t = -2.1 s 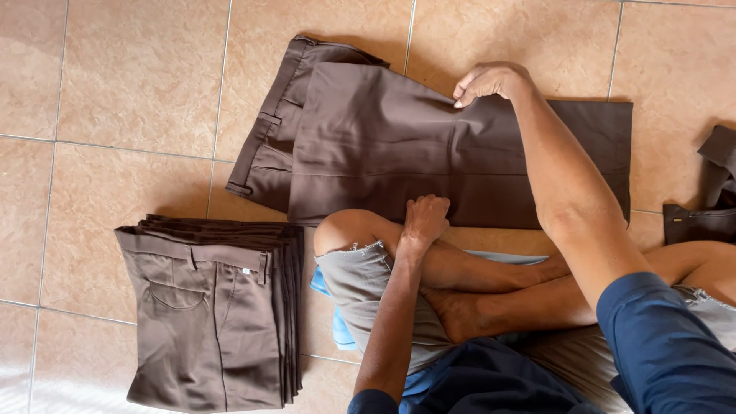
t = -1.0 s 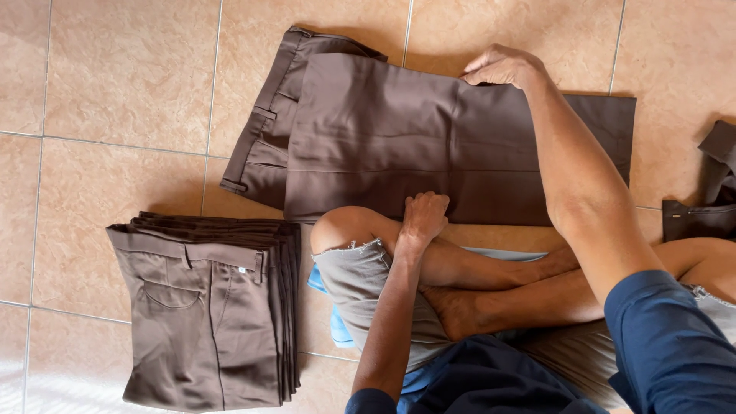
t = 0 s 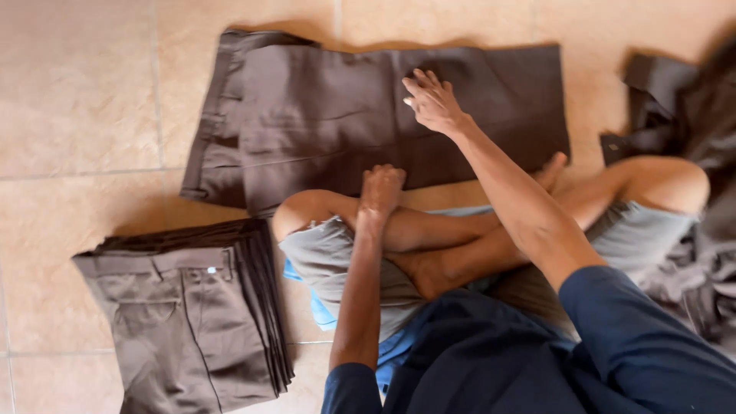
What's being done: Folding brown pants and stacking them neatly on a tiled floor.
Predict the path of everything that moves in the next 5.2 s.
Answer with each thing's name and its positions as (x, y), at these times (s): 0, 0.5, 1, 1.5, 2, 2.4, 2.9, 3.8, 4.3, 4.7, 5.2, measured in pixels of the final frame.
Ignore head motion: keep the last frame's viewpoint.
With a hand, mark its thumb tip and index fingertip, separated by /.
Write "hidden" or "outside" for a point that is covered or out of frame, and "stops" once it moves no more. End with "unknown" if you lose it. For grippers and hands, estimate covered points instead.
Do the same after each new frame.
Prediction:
brown pants: (374, 121) (378, 118) (384, 116) (396, 117) (392, 121) (332, 123) (371, 111) (393, 94) (396, 99) stops
left hand: (392, 182)/(397, 185) (402, 184)/(398, 182) (397, 183)/(399, 172) (418, 187)/(418, 172) (477, 191)/(488, 164) (479, 190)/(480, 188) (476, 175)/(478, 167) (399, 121)/(369, 98) (389, 127)/(363, 107) (390, 129)/(361, 108) (391, 127)/(359, 103)
right hand: (412, 100)/(409, 80) (538, 103)/(557, 92) (543, 102)/(555, 93) (589, 78)/(600, 67) (590, 26)/(595, 5) (464, 110)/(480, 106) (532, 104)/(545, 100) (547, 118)/(560, 106) (458, 148)/(472, 113) (456, 148)/(470, 111) (494, 116)/(502, 97)

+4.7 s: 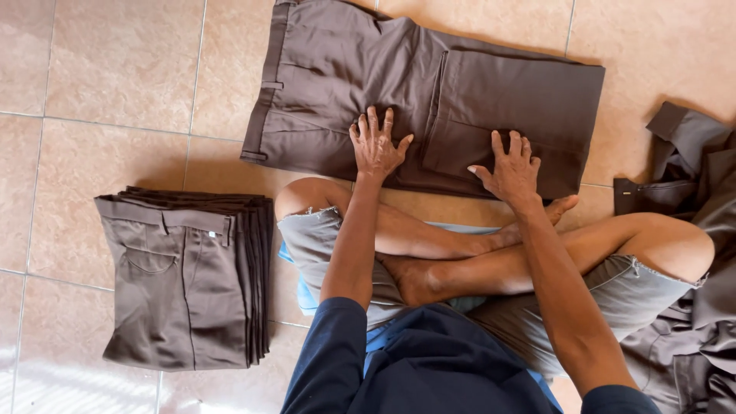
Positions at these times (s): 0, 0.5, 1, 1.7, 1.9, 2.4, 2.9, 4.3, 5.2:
brown pants: (423, 106) (426, 110) (431, 107) (463, 117) (476, 115) (391, 99) (408, 105) stops
left hand: (413, 136)/(389, 110) (414, 134)/(389, 104) (430, 133)/(402, 100) (468, 168)/(467, 153) (480, 171)/(479, 163) (440, 174)/(448, 170) (448, 165)/(440, 179) (346, 134)/(336, 133) (376, 91)/(365, 73)
right hand: (474, 168)/(496, 134) (518, 144)/(531, 127) (594, 130)/(610, 132) (662, 109)/(678, 102) (662, 64)/(681, 57) (418, 96)/(414, 85) (478, 140)/(493, 140) (442, 68)/(467, 32) (470, 35)/(458, 33)

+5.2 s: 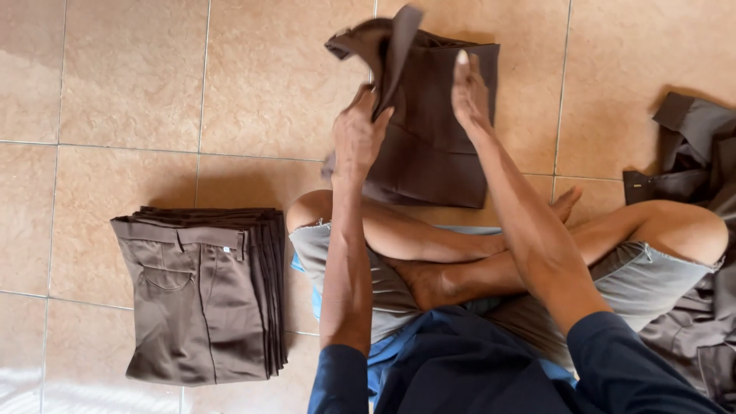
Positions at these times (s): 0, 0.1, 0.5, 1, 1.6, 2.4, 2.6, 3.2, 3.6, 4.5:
brown pants: (420, 121) (413, 119) (437, 72) (448, 111) (454, 97) (480, 108) (476, 105) (476, 108) (448, 100) (441, 107)
left hand: (385, 115)/(374, 99) (400, 100)/(393, 85) (480, 94)/(500, 83) (472, 198)/(460, 173) (379, 138)/(357, 129) (377, 124)/(380, 144) (361, 105)/(362, 118) (442, 182)/(421, 177) (378, 154)/(372, 158) (431, 140)/(396, 122)
right hand: (475, 53)/(463, 52) (459, 40)/(446, 41) (543, 37)/(515, 39) (488, 165)/(499, 175) (517, 158)/(531, 161) (488, 154)/(513, 135) (487, 159)/(512, 134) (489, 154)/(515, 130) (524, 140)/(543, 137) (476, 146)/(488, 144)

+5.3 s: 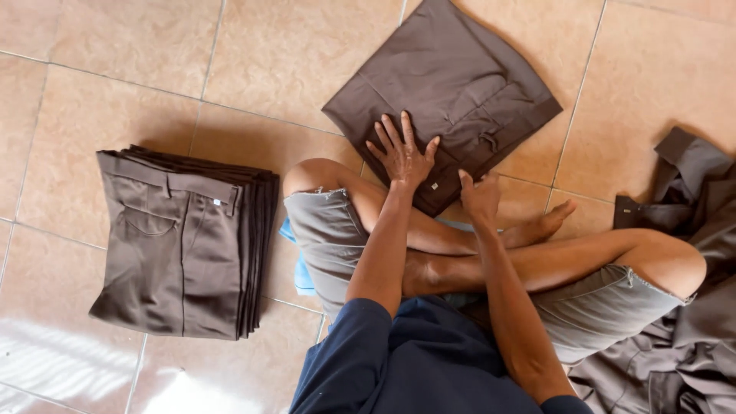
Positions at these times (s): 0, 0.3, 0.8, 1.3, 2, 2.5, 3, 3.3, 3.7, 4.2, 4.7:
brown pants: (443, 101) (449, 109) (467, 116) (463, 111) (461, 107) (462, 109) (461, 112) (462, 111) (463, 112) (466, 106) (462, 111)
left hand: (440, 137)/(403, 111) (401, 134)/(392, 135) (393, 119)/(377, 113) (395, 110)/(379, 107) (397, 103)/(367, 80) (387, 109)/(371, 101) (387, 111)/(372, 102) (392, 125)/(382, 98) (390, 119)/(373, 112) (392, 116)/(386, 111) (393, 121)/(379, 115)
right hand: (462, 167)/(484, 172) (505, 155)/(516, 159) (522, 147)/(539, 151) (528, 131)/(537, 142) (524, 136)/(545, 131) (525, 130)/(535, 133) (524, 133)/(542, 126) (523, 141)/(545, 117) (523, 137)/(539, 137) (533, 131)/(542, 127) (532, 132)/(539, 138)

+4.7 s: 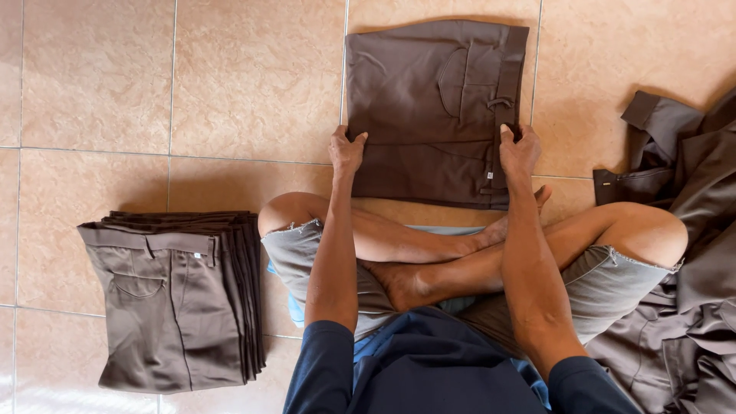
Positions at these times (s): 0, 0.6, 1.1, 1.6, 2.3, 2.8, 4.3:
brown pants: (432, 113) (431, 110) (433, 109) (436, 115) (190, 209) outside (103, 335)
left hand: (365, 134)/(352, 129) (380, 134)/(362, 111) (367, 123)/(345, 116) (369, 120)/(352, 111) (185, 214)/(173, 216) outside (161, 378)/(165, 390)
right hand: (505, 123)/(514, 127) (489, 131)/(506, 109) (503, 124)/(523, 118) (503, 115)/(512, 109) (356, 55)/(338, 35) (36, 235)/(45, 228) (156, 247)/(139, 231)

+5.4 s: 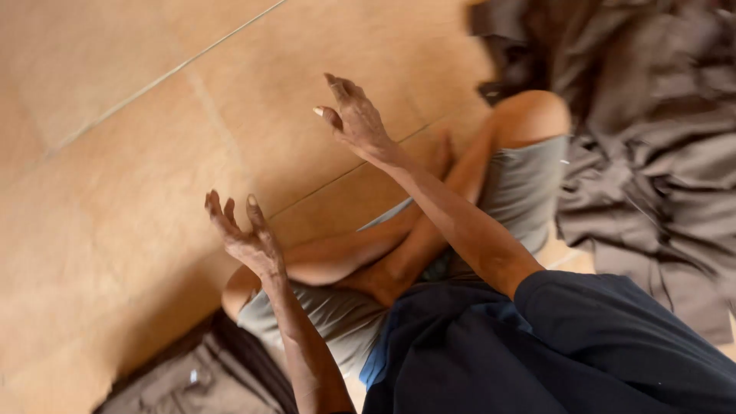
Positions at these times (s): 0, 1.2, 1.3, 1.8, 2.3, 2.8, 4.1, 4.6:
brown pants: hidden outside outside outside outside outside (391, 152) (343, 184)
left hand: (255, 199)/(213, 196) outside outside outside outside (691, 174)/(732, 147) (374, 212)/(330, 199) (312, 212)/(292, 209)
right hand: (323, 113)/(327, 78) outside outside outside (729, 224)/(721, 225) outside (416, 180)/(427, 144) (367, 250)/(379, 251)

